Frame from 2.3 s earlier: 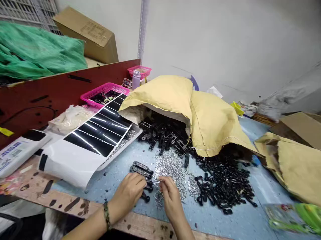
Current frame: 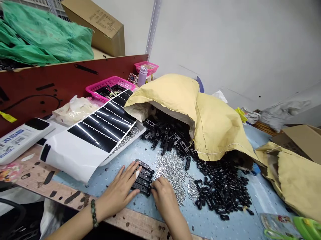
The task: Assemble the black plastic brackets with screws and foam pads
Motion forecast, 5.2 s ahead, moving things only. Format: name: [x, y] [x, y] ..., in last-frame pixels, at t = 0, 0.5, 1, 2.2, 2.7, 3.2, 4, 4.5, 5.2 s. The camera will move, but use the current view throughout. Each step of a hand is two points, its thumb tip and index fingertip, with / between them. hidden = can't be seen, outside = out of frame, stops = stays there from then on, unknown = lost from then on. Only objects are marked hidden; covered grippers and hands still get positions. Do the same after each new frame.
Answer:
green electric screwdriver: hidden hidden hidden hidden outside [251, 228] [180, 160] [182, 170] [187, 176]
left hand: [139, 187]/[143, 167] [140, 187]/[144, 168] [140, 188]/[143, 168] [138, 186]/[142, 166] [155, 199]/[166, 180] [141, 193]/[147, 163] [140, 189]/[146, 164] [141, 189]/[147, 164] [144, 195]/[147, 164]
right hand: [155, 190]/[151, 189] [158, 186]/[156, 185] [147, 189]/[143, 190] [164, 191]/[162, 187] unknown

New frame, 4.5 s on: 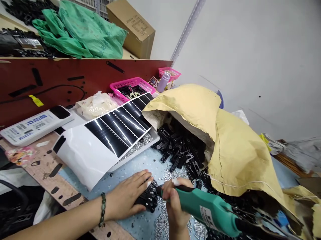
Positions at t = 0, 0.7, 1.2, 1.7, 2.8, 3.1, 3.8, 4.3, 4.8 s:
green electric screwdriver: [203, 208] [209, 218] [217, 225] outside [227, 235] [229, 235] outside outside outside
row of black plastic brackets: [150, 195] [152, 192] [152, 190] [149, 189] [153, 192] [150, 189] [155, 191] stops
left hand: [144, 207]/[156, 179] [147, 218]/[157, 180] [143, 216]/[154, 191] [131, 205]/[141, 195] [144, 212]/[156, 189] [138, 202]/[148, 194] [150, 187]/[155, 192] [152, 189]/[156, 188] [151, 194]/[151, 199]
right hand: [174, 186]/[174, 184] [184, 197]/[183, 192] [190, 201]/[189, 195] [196, 210]/[197, 202] [194, 208]/[194, 200] [198, 206]/[197, 199] [199, 210]/[198, 203] [205, 217]/[205, 208] [202, 219]/[207, 211]

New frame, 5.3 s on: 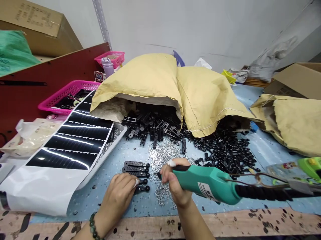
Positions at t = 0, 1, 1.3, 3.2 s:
green electric screwdriver: [202, 183] [168, 169] [164, 171] [157, 165]
left hand: [135, 182]/[139, 184] [138, 191]/[135, 163] [138, 191]/[136, 164] [137, 188]/[135, 163]
right hand: [167, 173]/[170, 165] [142, 166]/[142, 163] [146, 169]/[144, 166] [141, 167]/[139, 165]

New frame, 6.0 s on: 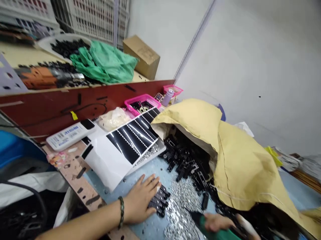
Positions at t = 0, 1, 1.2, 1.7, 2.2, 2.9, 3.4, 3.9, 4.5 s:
row of black plastic brackets: [160, 200] [155, 189] stops
black foam pad strips: [87, 151] [86, 153] [90, 153] [118, 190] [154, 200] [153, 201] [151, 204] [151, 205] hidden
left hand: [156, 210]/[163, 184] [89, 134]/[88, 146] [92, 137]/[84, 148] [110, 187]/[120, 183] [136, 212]/[148, 207] [145, 210]/[152, 204] [137, 213]/[149, 208] [141, 214]/[150, 207] [133, 216]/[146, 206]

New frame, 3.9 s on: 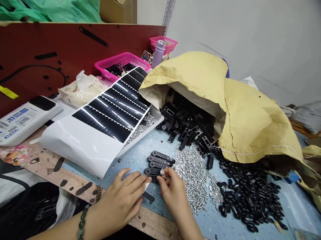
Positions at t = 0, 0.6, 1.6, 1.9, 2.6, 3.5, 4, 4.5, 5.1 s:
white backing sheet of black foam pads: [98, 121] [98, 121] [98, 121] [98, 121] [102, 123] [110, 118] [108, 117] [95, 126] [95, 126]
bunch of black foam pad strips: hidden hidden hidden hidden hidden [90, 113] [78, 122] [123, 164] [142, 183]
left hand: [143, 193]/[153, 184] [134, 198]/[147, 185] [142, 189]/[152, 180] [136, 188]/[150, 180] [50, 141]/[40, 120] [79, 123]/[98, 116] [47, 122]/[85, 126] [127, 160]/[137, 146] [139, 173]/[158, 164]
right hand: [159, 176]/[161, 175] [155, 184]/[153, 167] [157, 175]/[157, 172] [158, 174]/[160, 178] [103, 176]/[93, 158] [83, 117]/[80, 116] [81, 119]/[90, 109] [147, 167]/[137, 162] [173, 169]/[169, 169]

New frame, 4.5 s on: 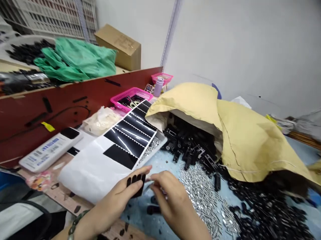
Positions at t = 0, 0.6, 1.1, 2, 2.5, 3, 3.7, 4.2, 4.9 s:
row of black plastic brackets: [154, 203] [154, 203] [154, 203] [154, 203] [154, 203] [154, 203] [154, 203] [154, 203] [162, 206]
bunch of black foam pad strips: [136, 185] [152, 207] [150, 219] [144, 213] [148, 211] [146, 189] hidden hidden hidden
left hand: [140, 180]/[147, 167] [149, 197]/[167, 186] [141, 208]/[164, 199] [144, 200]/[157, 189] [145, 202]/[160, 189] [146, 189]/[156, 168] [153, 194]/[166, 183] [158, 201]/[165, 175] [154, 205]/[163, 193]
right hand: [158, 186]/[150, 182] [181, 191]/[177, 191] [172, 191]/[168, 194] [168, 185]/[165, 187] [168, 184]/[166, 187] [166, 193]/[159, 191] [173, 177]/[170, 183] [174, 182]/[175, 175] [169, 205]/[164, 190]

